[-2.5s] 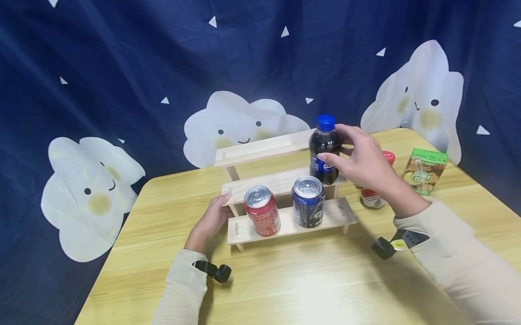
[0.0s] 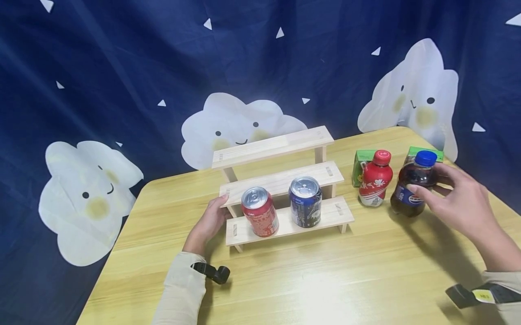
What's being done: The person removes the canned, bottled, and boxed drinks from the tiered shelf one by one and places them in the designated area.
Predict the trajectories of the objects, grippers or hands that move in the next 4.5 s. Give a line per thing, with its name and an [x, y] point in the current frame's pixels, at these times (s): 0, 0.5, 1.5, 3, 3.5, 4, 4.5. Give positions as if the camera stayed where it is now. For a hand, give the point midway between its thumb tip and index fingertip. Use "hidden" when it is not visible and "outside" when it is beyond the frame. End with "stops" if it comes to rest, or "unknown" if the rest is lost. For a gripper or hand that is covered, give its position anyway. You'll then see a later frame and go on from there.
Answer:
right hand: [420, 179] [427, 178] [440, 175] [337, 194] [312, 197] stops

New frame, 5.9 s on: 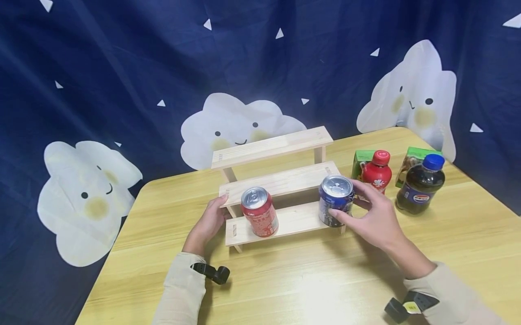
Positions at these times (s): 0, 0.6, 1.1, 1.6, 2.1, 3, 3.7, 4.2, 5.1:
blue soda can: [335, 201] [356, 197] [370, 195] [376, 202] [376, 206] [376, 206] [371, 207] stops
right hand: [338, 197] [361, 193] [375, 192] [382, 199] [382, 202] [388, 196] [368, 179] [338, 182] [277, 203]

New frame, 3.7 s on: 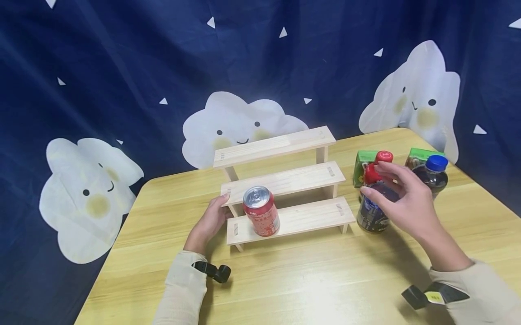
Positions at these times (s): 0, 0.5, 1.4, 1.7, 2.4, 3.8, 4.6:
red soda can: [261, 211] [261, 211] [261, 211] [261, 211] [261, 211] [285, 214] [333, 217]
right hand: [370, 179] [340, 182] [279, 203] [269, 206] [259, 206] [285, 210] [336, 215]

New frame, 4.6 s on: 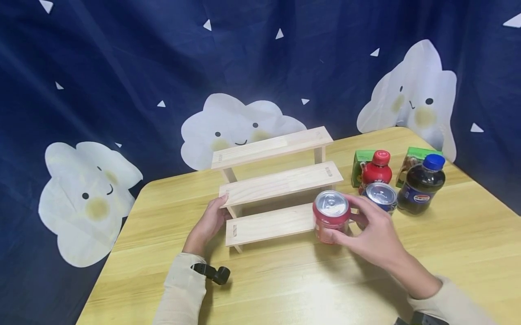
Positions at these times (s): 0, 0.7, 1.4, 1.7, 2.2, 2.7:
red soda can: [331, 217] [376, 229] [412, 226] [417, 220] [422, 215] [421, 216]
right hand: [334, 215] [381, 227] [421, 224] [426, 218] [432, 211] [430, 212]

